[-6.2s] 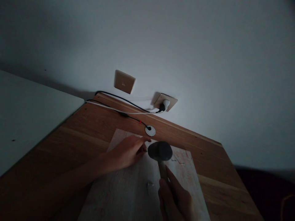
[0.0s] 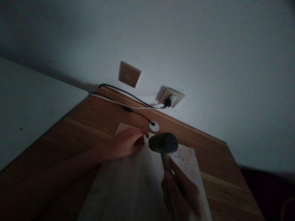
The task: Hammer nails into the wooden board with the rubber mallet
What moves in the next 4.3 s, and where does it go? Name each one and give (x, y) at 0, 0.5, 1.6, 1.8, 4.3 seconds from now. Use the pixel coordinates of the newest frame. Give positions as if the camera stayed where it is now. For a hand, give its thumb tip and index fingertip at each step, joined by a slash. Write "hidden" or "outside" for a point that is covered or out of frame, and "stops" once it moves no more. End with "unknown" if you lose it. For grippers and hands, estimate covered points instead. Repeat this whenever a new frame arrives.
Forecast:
black rubber mallet: (165, 153) (155, 150) (154, 151) (157, 153) hidden
small metal nail: (149, 181) (149, 181) (149, 181) (149, 181) (145, 149)
left hand: (141, 144)/(147, 142) (142, 144)/(149, 139) (140, 143)/(151, 139) (140, 145)/(149, 139) (141, 148)/(144, 153)
right hand: (165, 169)/(161, 159) (154, 165)/(153, 154) (155, 167)/(152, 156) (158, 169)/(156, 156) unknown

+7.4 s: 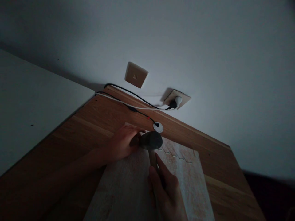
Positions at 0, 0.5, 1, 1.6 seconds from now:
black rubber mallet: (152, 150) (165, 148) (151, 150) (152, 151)
right hand: (151, 165)/(149, 154) (160, 162)/(158, 152) (151, 165)/(149, 153) (152, 168)/(150, 155)

